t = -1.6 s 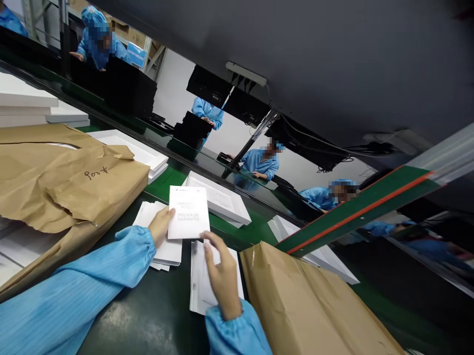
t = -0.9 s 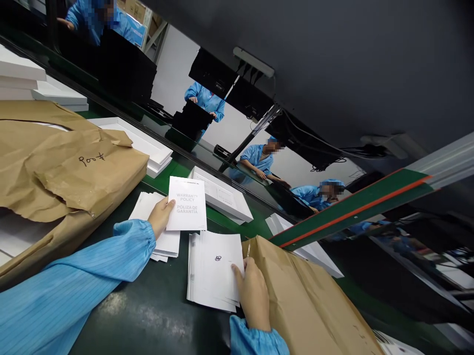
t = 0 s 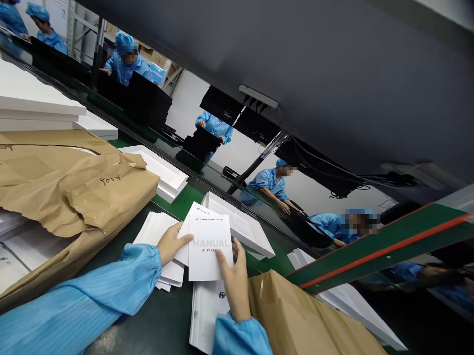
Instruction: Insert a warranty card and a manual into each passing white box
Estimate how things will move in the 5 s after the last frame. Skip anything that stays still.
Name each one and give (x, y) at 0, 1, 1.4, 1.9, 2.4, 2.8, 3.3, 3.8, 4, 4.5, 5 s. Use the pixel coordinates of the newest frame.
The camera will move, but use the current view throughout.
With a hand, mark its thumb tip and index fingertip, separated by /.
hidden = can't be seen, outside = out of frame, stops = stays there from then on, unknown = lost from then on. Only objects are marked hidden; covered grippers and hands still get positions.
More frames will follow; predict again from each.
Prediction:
white warranty card: (190, 227) (188, 224) (188, 224) (194, 222) (193, 223) (192, 223) (194, 187) (179, 182) stops
white manual booklet: (210, 248) (210, 243) (210, 243) (214, 239) (214, 236) (214, 239) (225, 239) (222, 237) (215, 240) (215, 191) (201, 184)
right hand: (219, 250)/(226, 238) (217, 252)/(212, 241) (216, 252)/(215, 239) (218, 253)/(215, 243) (218, 254)/(213, 252) (216, 256)/(213, 250) (224, 253)/(222, 248) (222, 251)/(220, 246) (219, 251)/(220, 244) (219, 202)/(224, 197) (200, 193)/(204, 191)

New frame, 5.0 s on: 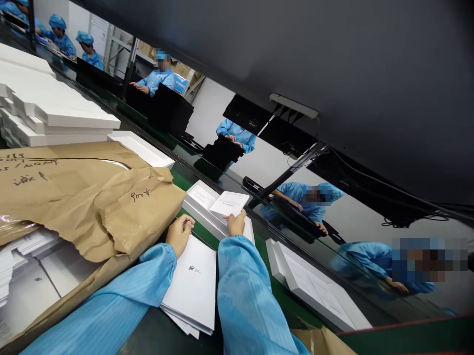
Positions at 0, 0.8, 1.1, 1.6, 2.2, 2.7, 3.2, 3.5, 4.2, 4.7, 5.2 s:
white manual booklet: (230, 204) (250, 235) (250, 235) (250, 235) (250, 235) hidden hidden hidden hidden hidden hidden
white warranty card: (193, 277) (193, 277) (193, 277) (203, 286) (249, 287) (229, 259) (229, 260) (229, 261) (237, 257) (233, 253) (234, 263)
white manual booklet: outside outside outside outside outside outside outside outside (276, 312) (279, 320) (283, 309)
left hand: (190, 223)/(194, 224) (191, 224)/(195, 225) (198, 242)/(197, 244) (206, 233)/(205, 234) (248, 289)/(249, 279) (220, 257)/(221, 245) (220, 257)/(220, 245) (221, 258)/(221, 247) (235, 279)/(233, 259) (230, 268)/(229, 249) (232, 277)/(231, 253)
right hand: (228, 213)/(231, 211) (235, 246)/(232, 241) (208, 317)/(211, 296) (223, 320)/(232, 292) (244, 325)/(234, 294) outside/(289, 344) outside outside/(346, 349) (243, 314)/(239, 286) (273, 316)/(262, 307) (267, 311)/(262, 295)

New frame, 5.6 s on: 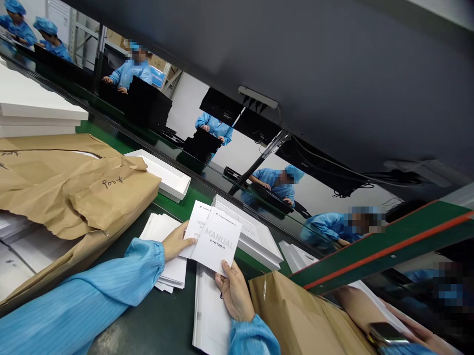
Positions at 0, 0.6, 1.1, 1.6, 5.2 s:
white warranty card: (197, 227) (205, 227) (204, 217) (204, 218) (194, 195)
white manual booklet: (218, 242) (229, 239) (228, 236) (246, 238) (211, 200)
left hand: (199, 240)/(201, 222) (199, 245)/(201, 237) (195, 245)/(200, 227) (193, 237)/(197, 230) (195, 242)/(196, 237)
right hand: (222, 260)/(222, 251) (226, 260)/(230, 248) (222, 259)/(224, 249) (236, 260)/(235, 254) (215, 199)/(216, 199)

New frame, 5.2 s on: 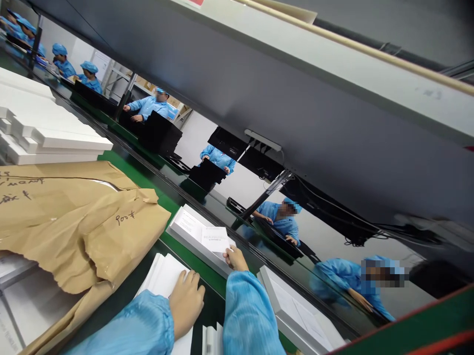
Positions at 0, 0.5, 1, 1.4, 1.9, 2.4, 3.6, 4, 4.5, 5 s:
white manual booklet: (217, 240) (221, 250) (231, 256) (231, 256) hidden hidden hidden hidden hidden hidden
white warranty card: (173, 293) (173, 293) (173, 293) (173, 306) (228, 291) (198, 266) (208, 286) (203, 286) (206, 277) (206, 273)
white manual booklet: outside outside outside outside outside outside (234, 320) (236, 333) (234, 315) (244, 310)
left hand: (202, 299)/(202, 291) (201, 298)/(203, 288) (175, 268)/(175, 260) (185, 278)/(186, 267) (222, 296)/(217, 262) (200, 269)/(200, 258) (217, 311)/(219, 289) (212, 307)/(211, 285) (210, 311)/(214, 284) (207, 301)/(205, 281)
right hand: (223, 241)/(223, 241) (230, 256)/(232, 261) (187, 347)/(192, 354) (195, 352)/(195, 339) (242, 354)/(244, 323) outside/(244, 337) (212, 340)/(214, 306) (233, 335)/(234, 310) (238, 330)/(233, 310) (241, 332)/(241, 313)

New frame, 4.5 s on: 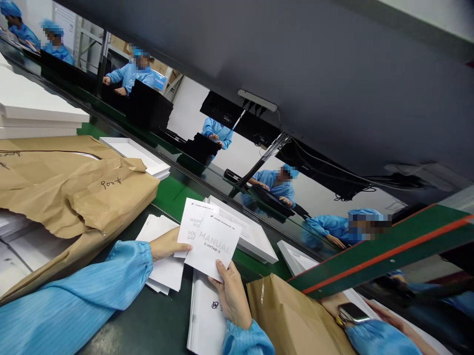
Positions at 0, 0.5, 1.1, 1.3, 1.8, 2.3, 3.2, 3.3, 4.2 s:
white manual booklet: (213, 247) (222, 242) (217, 240) (217, 240) (214, 242) stops
left hand: (194, 246)/(199, 229) (193, 241)/(193, 229) (188, 229)/(187, 224) (188, 229)/(185, 223) (191, 237)/(188, 228) stops
right hand: (220, 259)/(218, 248) (222, 260)/(224, 248) (217, 260)/(212, 256) stops

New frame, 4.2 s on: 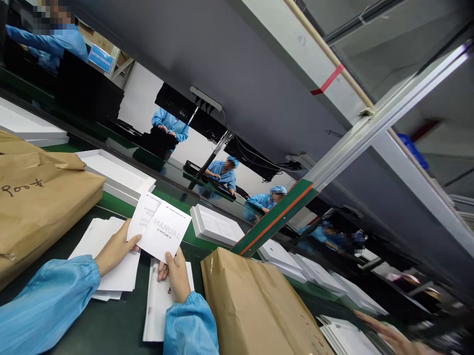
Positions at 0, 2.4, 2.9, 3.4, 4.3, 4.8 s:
white warranty card: (144, 218) hidden hidden (137, 177) stops
white manual booklet: (164, 232) hidden hidden (178, 208) (169, 195) (168, 195)

